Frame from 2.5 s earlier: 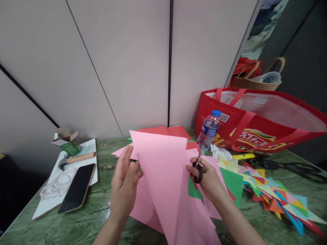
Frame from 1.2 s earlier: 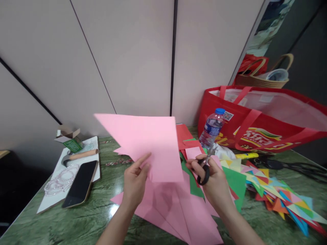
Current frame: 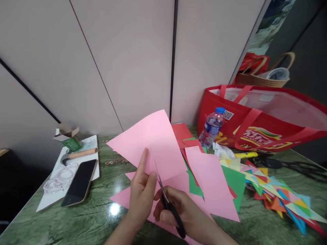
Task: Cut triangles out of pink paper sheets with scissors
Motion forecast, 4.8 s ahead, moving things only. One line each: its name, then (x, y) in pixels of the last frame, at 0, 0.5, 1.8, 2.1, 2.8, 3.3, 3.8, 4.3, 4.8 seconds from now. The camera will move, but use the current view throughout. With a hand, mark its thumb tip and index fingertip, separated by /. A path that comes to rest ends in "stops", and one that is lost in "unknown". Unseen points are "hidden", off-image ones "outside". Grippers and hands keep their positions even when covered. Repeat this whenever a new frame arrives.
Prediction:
pink paper sheet: (151, 145) (147, 145) (146, 146) (145, 146) (146, 148) (147, 149) (154, 152) stops
left hand: (156, 170)/(144, 152) (156, 171)/(142, 152) (156, 172)/(140, 154) (156, 171)/(140, 153) (155, 172)/(138, 154) (155, 172)/(138, 154) (159, 173)/(144, 157) stops
right hand: (156, 222)/(158, 204) (154, 218)/(158, 205) (154, 220)/(159, 206) (153, 220)/(159, 207) (154, 215)/(157, 205) (155, 211)/(159, 207) (152, 216)/(160, 204) (153, 214)/(162, 202) (153, 209)/(159, 201)

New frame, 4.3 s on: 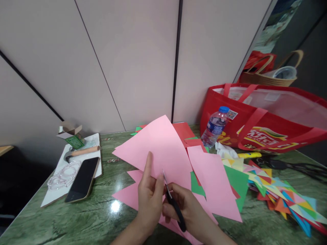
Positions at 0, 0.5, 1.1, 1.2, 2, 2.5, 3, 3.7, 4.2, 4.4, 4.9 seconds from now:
pink paper sheet: (156, 150) (157, 150) (153, 147) (151, 141) (145, 137) (151, 141) (151, 141) (153, 142) (153, 141) (155, 143) (159, 146)
left hand: (163, 172)/(148, 155) (163, 172)/(148, 155) (155, 165)/(145, 149) (157, 166)/(148, 149) (150, 165)/(143, 145) (152, 168)/(145, 146) (152, 169)/(145, 146) (153, 168)/(145, 146) (153, 168)/(145, 146) (156, 170)/(149, 148) (164, 173)/(154, 151)
right hand: (156, 211)/(164, 200) (156, 206)/(162, 199) (158, 201)/(163, 197) (159, 201)/(162, 196) (167, 210)/(165, 200) (168, 206)/(159, 179) (168, 210)/(158, 177) (168, 214)/(157, 178) (167, 214)/(158, 178) (168, 213)/(156, 181) (165, 212)/(164, 194)

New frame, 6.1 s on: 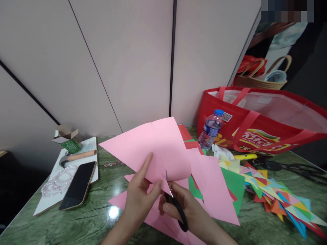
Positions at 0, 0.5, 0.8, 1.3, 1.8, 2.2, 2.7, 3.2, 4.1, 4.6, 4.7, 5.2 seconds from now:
pink paper sheet: (154, 149) (154, 149) (154, 149) (153, 150) (158, 152) (158, 152) (158, 152) (158, 152) (148, 146) (151, 151) stops
left hand: (160, 179)/(150, 155) (160, 180)/(149, 155) (161, 180)/(149, 155) (161, 179)/(149, 155) (164, 183)/(155, 156) (165, 184)/(155, 157) (165, 183)/(154, 157) (163, 183)/(151, 154) (150, 173)/(147, 156) (154, 176)/(149, 155) (154, 177)/(152, 160) (155, 180)/(156, 164)
right hand: (160, 208)/(165, 200) (158, 211)/(165, 200) (157, 208)/(163, 200) (158, 203)/(163, 201) (157, 206)/(162, 198) (158, 205)/(161, 197) (158, 204)/(163, 198) (158, 200)/(165, 199) (160, 199)/(163, 192) (158, 205)/(161, 193) (157, 207)/(160, 192) (157, 207)/(158, 193)

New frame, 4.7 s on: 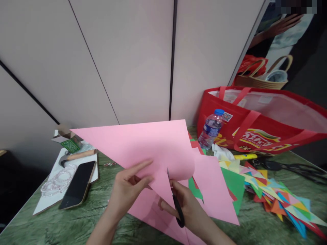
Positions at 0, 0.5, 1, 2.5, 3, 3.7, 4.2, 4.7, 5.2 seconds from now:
pink paper sheet: (150, 150) (152, 151) (157, 153) (156, 153) (159, 158) (158, 158) (158, 159) (157, 159) (157, 162)
black-handled scissors: (174, 197) (175, 198) (177, 199) (177, 197) (179, 197) (179, 197) (180, 195) (180, 199) (181, 196)
left hand: (154, 177)/(152, 159) (155, 180)/(156, 164) (156, 180)/(155, 162) (157, 181)/(154, 161) (160, 186)/(161, 166) (160, 186)/(160, 165) (160, 186)/(159, 165) (145, 170)/(141, 153) (150, 173)/(153, 163)
right hand: (157, 207)/(160, 192) (157, 207)/(157, 193) (159, 208)/(159, 191) (158, 201)/(162, 196) (160, 203)/(162, 188) (160, 199)/(162, 190) (166, 189)/(164, 192) (162, 199)/(162, 190) (162, 198)/(160, 184)

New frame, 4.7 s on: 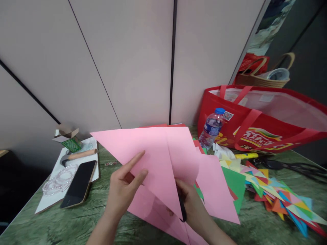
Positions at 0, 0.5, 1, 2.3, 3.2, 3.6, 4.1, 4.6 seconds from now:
pink paper sheet: (157, 159) (157, 161) (158, 160) (157, 162) (163, 167) stops
black-handled scissors: (180, 198) (181, 195) (181, 194) (182, 194) (179, 167) stops
left hand: (145, 169)/(141, 152) (150, 172)/(153, 162) (152, 174)/(153, 162) (152, 175)/(152, 160) (157, 180)/(159, 165) stops
right hand: (162, 198)/(162, 190) (162, 197)/(161, 183) (161, 197)/(161, 182) (164, 197)/(163, 185) (166, 195)/(169, 181) (165, 193)/(167, 181) stops

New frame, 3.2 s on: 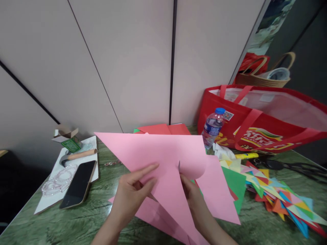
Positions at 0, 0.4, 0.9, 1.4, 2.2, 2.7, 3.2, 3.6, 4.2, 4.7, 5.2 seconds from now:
black-handled scissors: (179, 167) (179, 167) (178, 167) (178, 167) (183, 189) (181, 191) (183, 189) (179, 167) stops
left hand: (157, 180)/(158, 165) (157, 180)/(158, 165) (158, 180)/(158, 164) (157, 180)/(158, 164) (149, 176)/(144, 153) (139, 168)/(138, 156) (144, 173)/(146, 163) (147, 176)/(147, 162) stops
right hand: (166, 196)/(169, 181) (165, 194)/(167, 182) (164, 194)/(166, 182) (164, 194)/(166, 184) (169, 192)/(168, 185) (169, 196)/(170, 190) (169, 193)/(168, 181) stops

